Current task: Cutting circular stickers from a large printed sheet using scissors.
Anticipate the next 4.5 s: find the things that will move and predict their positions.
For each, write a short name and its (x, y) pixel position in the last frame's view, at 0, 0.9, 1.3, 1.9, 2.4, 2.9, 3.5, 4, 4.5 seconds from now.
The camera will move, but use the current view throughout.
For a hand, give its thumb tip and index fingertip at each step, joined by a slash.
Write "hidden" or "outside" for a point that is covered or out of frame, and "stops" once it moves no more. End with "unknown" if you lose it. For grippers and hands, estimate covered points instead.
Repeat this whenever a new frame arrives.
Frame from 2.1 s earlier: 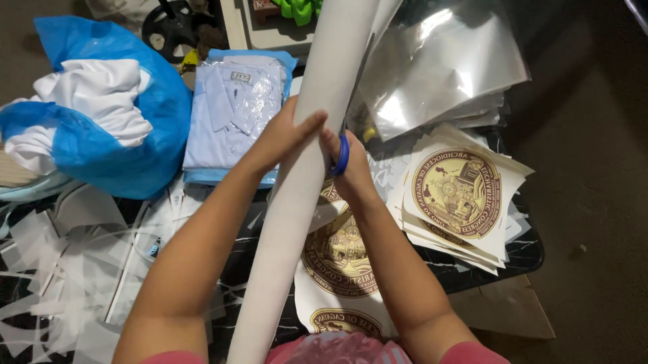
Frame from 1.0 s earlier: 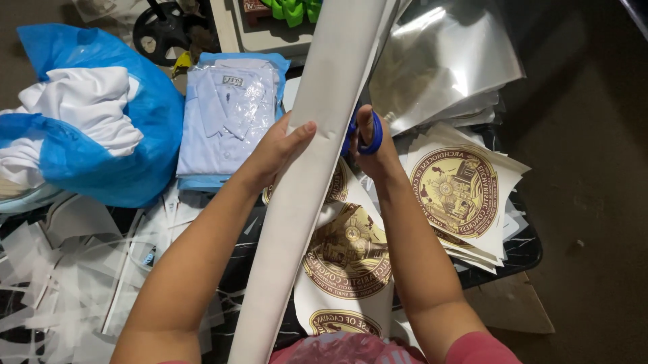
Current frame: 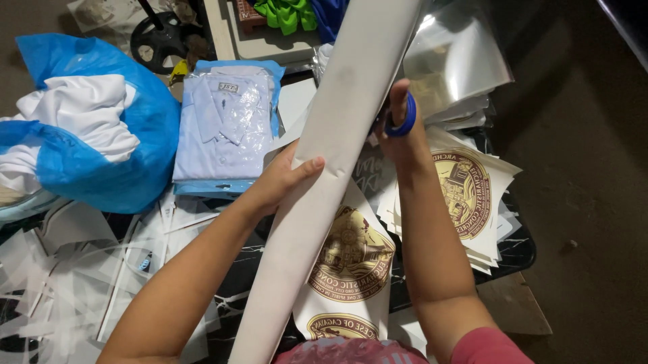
blue-handled scissors: (399, 99) (408, 94) (404, 104) (387, 96) (377, 101) (369, 88) (369, 77) (405, 64) (431, 42)
long white paper roll: (324, 177) (333, 179) (334, 179) (321, 180) (313, 186) (304, 187) (300, 189) (317, 188) (320, 188)
left hand: (321, 160)/(326, 141) (322, 186)/(329, 175) (316, 204)/(322, 189) (302, 214)/(309, 196) (342, 138)/(321, 103) (323, 135)/(310, 104) (315, 142)/(307, 117) (330, 154)/(324, 129) (331, 165)/(324, 136)
right hand: (406, 88)/(373, 102) (420, 88)/(398, 81) (412, 94)/(379, 93) (390, 93)/(358, 95) (367, 93)/(353, 109) (380, 82)/(345, 90) (378, 67)/(344, 76) (415, 58)/(372, 68) (449, 37)/(408, 52)

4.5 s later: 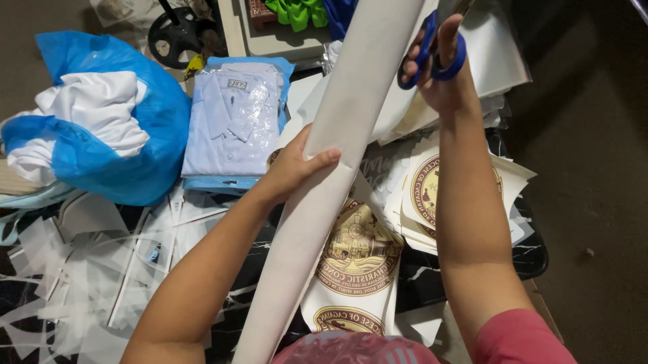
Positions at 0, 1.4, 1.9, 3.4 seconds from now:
blue-handled scissors: (441, 30) (319, 30) (352, 115) (416, 145)
long white paper roll: (326, 177) (270, 178) (221, 169) (227, 132)
left hand: (337, 154)/(331, 126) (267, 277)/(247, 238) (237, 80)/(231, 61) (242, 96)/(214, 59)
right hand: (461, 25)/(419, 41) (288, 35)/(276, 41) (334, 123)/(328, 125) (401, 153)/(389, 155)

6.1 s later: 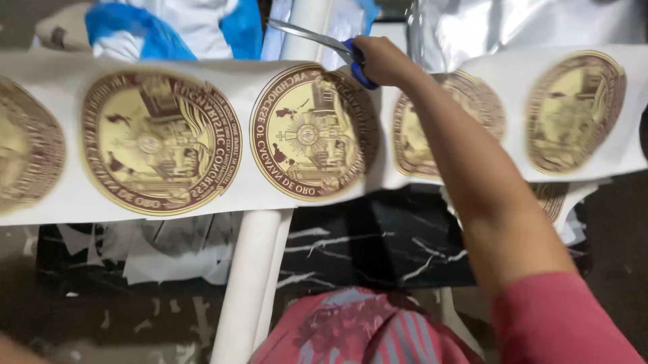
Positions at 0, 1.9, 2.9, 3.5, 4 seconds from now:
blue-handled scissors: (336, 47) outside outside outside outside
paper strip printed with round seals: (243, 136) (308, 181) (317, 189) (330, 174) (341, 189)
left hand: (212, 31)/outside (239, 212)/(232, 208) (451, 274)/(450, 238) (475, 218)/(501, 203) (537, 312)/(537, 280)
right hand: (358, 60)/(354, 52) (647, 184)/outside (621, 190)/(635, 187) (613, 190)/(624, 196) (628, 235)/(631, 229)

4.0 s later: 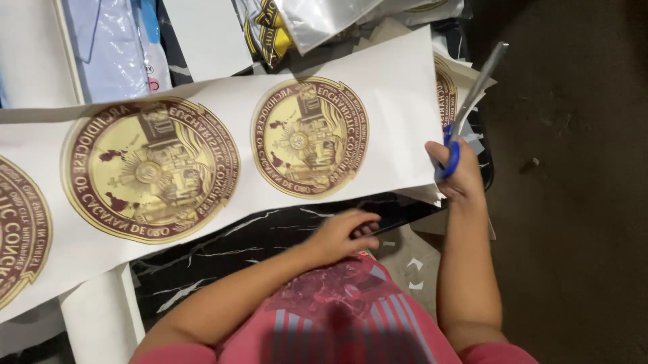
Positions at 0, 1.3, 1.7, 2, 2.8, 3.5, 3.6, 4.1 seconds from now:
blue-handled scissors: (459, 126) (398, 221) (395, 209) (398, 202) (401, 180) (407, 161) (406, 164) (405, 143)
paper strip printed with round seals: (147, 172) (153, 181) (162, 179) (168, 180) stops
blank white paper offcut: hidden hidden hidden hidden (430, 127) (430, 127) (430, 127) (409, 114)
left hand: (371, 237)/(373, 207) (367, 188)/(366, 179) (369, 195)/(368, 186) (371, 204)/(370, 195) (368, 206)/(368, 194) (367, 215)/(366, 202) (366, 216)/(365, 204) (359, 214)/(357, 200)
right hand: (429, 146)/(433, 140) (398, 247)/(397, 255) (391, 228)/(387, 239) (397, 214)/(387, 228) (403, 193)/(396, 206) (403, 178)/(404, 185) (405, 178)/(408, 186) (405, 159)/(413, 166)

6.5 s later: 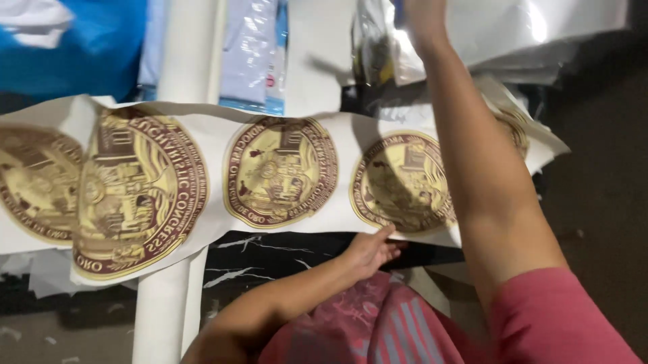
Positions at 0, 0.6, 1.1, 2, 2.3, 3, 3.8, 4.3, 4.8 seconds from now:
blue-handled scissors: hidden (534, 189) (546, 283) (413, 262) (410, 262) (404, 246) (408, 224) (407, 214) (410, 196)
paper strip printed with round seals: (192, 182) (233, 195) (247, 166) (250, 177) (249, 176) (245, 180) (234, 190) stops
left hand: (392, 229)/(399, 229) (380, 222)/(385, 218) (388, 196)/(391, 190) (393, 212)/(389, 201) (392, 213)/(390, 203) (388, 222)/(387, 215) (389, 232)/(389, 226) (388, 236)/(385, 224) (388, 238)/(383, 225)

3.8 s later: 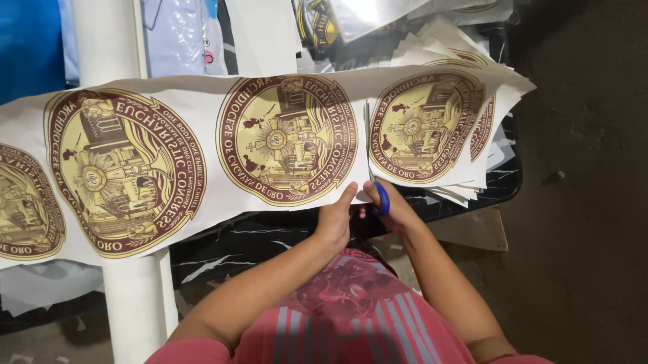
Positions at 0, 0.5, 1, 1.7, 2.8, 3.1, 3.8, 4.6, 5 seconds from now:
blue-handled scissors: (372, 174) (371, 166) (373, 148) (367, 129) (496, 143) (512, 158) (428, 91) (462, 56) (517, 47)
paper strip printed with round seals: (187, 162) (188, 161) (185, 160) (174, 161) (177, 163) (171, 166) (171, 146) (179, 122) (180, 111)
single round seal print on paper square: hidden hidden (419, 122) (419, 122) (424, 121) (446, 117) (406, 143) stops
left hand: (353, 185)/(354, 180) (354, 190)/(352, 180) (354, 192)/(350, 181) (352, 191)/(348, 180) (342, 162)/(342, 157) (344, 165)/(344, 159) (330, 178)/(329, 166) (212, 172)/(221, 155) (167, 164)/(179, 141)
right hand: (368, 182)/(354, 189) (369, 172)/(358, 181) (368, 155)/(357, 162) (358, 132)/(348, 142) (470, 154)/(480, 152) (484, 163)/(497, 165) (407, 112)/(415, 106) (430, 84)/(433, 79) (492, 71)/(490, 65)

